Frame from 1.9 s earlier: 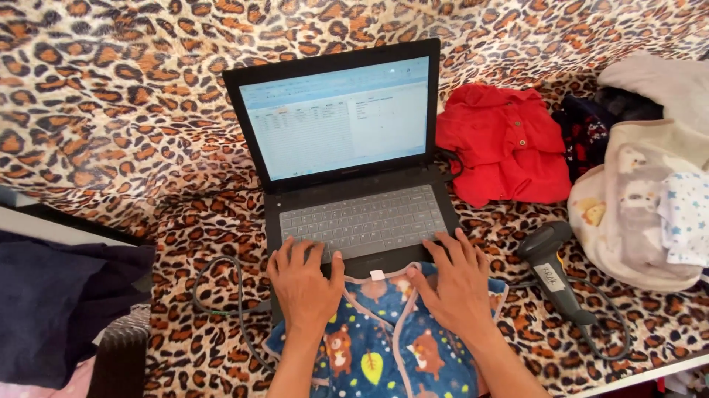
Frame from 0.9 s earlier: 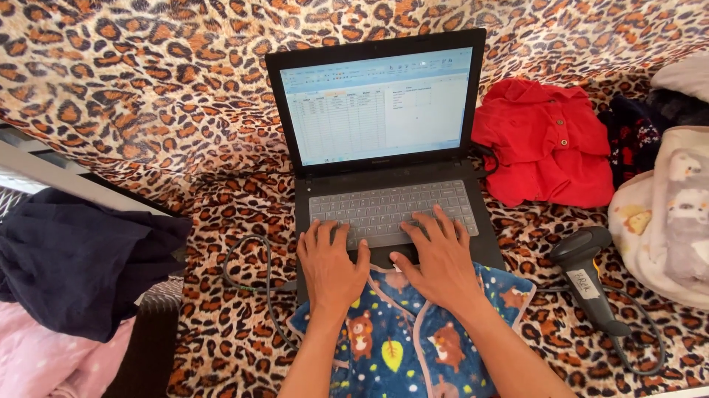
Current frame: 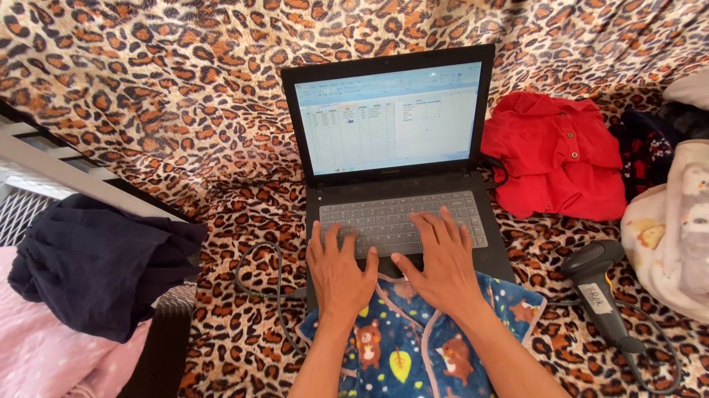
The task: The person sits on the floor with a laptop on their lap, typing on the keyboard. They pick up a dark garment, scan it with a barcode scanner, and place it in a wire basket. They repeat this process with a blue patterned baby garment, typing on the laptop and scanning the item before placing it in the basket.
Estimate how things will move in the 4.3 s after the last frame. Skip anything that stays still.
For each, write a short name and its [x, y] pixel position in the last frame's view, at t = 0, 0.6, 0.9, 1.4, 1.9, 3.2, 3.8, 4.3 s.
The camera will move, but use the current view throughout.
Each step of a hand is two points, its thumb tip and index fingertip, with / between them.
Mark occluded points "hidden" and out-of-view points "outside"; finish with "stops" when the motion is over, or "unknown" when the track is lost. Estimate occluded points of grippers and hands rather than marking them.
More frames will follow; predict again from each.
right hand: [392, 254]/[412, 219] [429, 251]/[455, 221] [448, 258]/[472, 232] [394, 278]/[410, 246] [381, 249]/[402, 216] [415, 262]/[422, 242] [387, 261]/[406, 226] [419, 254]/[442, 225]

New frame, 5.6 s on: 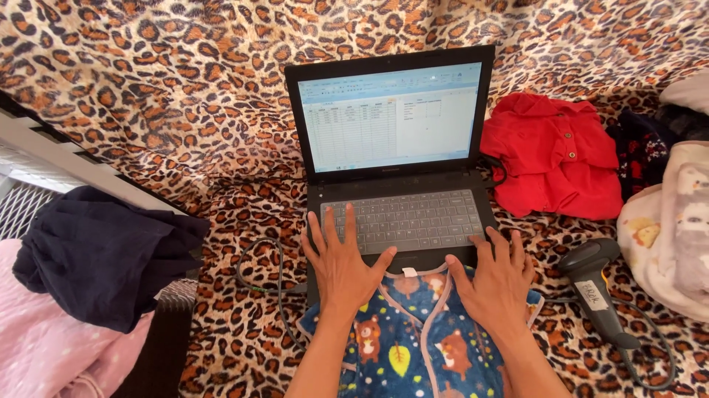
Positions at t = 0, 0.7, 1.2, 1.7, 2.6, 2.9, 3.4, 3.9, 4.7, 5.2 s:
blue bear-patterned baby garment: [410, 338] [433, 343] [431, 347] [424, 347] [428, 345] [424, 350] [424, 340] [431, 331] [443, 343] [443, 328]
black handheld barcode scanner: [590, 290] [590, 290] [582, 293] [486, 362] [479, 355] [469, 357] [594, 326] [598, 333] stops
left hand: [395, 248]/[350, 206] [417, 325]/[414, 312] [426, 308]/[413, 287] [426, 304]/[411, 268] [421, 303]/[418, 294] [423, 304]/[421, 299] outside/[415, 350] [410, 363]/[400, 313] outside/[368, 380] [451, 347]/[418, 300]
right hand: [452, 259]/[474, 237] [495, 317]/[504, 302] [560, 326]/[599, 284] [488, 374]/[468, 380] [480, 370]/[456, 350] [467, 372]/[451, 353] [570, 339]/[618, 313] [499, 386]/[454, 319] outside/[424, 365] [423, 341]/[429, 289]

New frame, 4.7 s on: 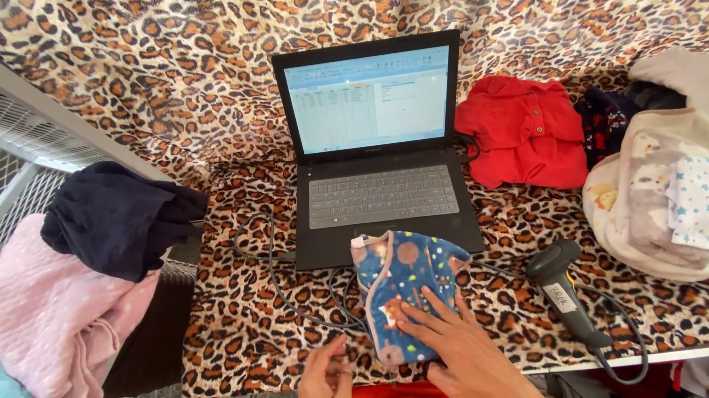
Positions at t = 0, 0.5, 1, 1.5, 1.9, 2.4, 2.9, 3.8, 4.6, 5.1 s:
blue bear-patterned baby garment: [408, 292] [410, 283] [415, 296] [406, 305] [369, 261] [77, 216] [107, 210] stops
left hand: [351, 358]/[348, 334] [417, 298]/[391, 261] [399, 280]/[348, 270] [387, 277]/[368, 264] [307, 263]/[295, 245] [55, 220]/[23, 220] unknown
right hand: [423, 351]/[392, 312] [392, 294]/[400, 250] [436, 290]/[451, 269] [425, 268]/[425, 274] [380, 238]/[393, 228] [65, 192]/[53, 179] [353, 179]/[355, 160] [437, 198]/[436, 186] [156, 279]/[158, 276] [166, 282]/[162, 268]

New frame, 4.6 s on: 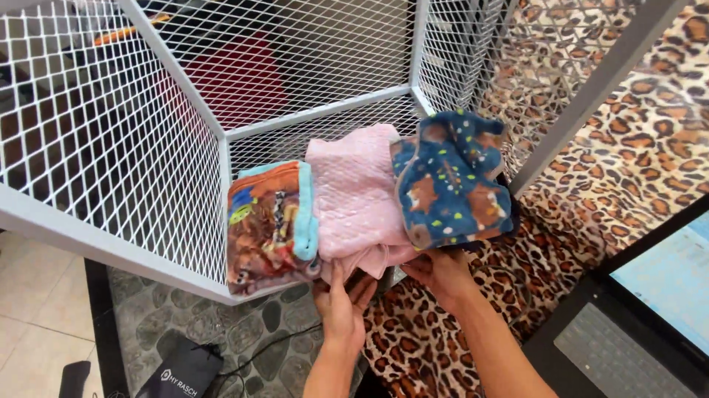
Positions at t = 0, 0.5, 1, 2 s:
left hand: [334, 260]/[338, 261] [334, 260]/[328, 256] [342, 260]/[333, 256] [348, 268]/[350, 267]
right hand: [419, 242]/[418, 239] [418, 249]/[419, 233] [421, 240]/[433, 225] [431, 238]/[428, 232]

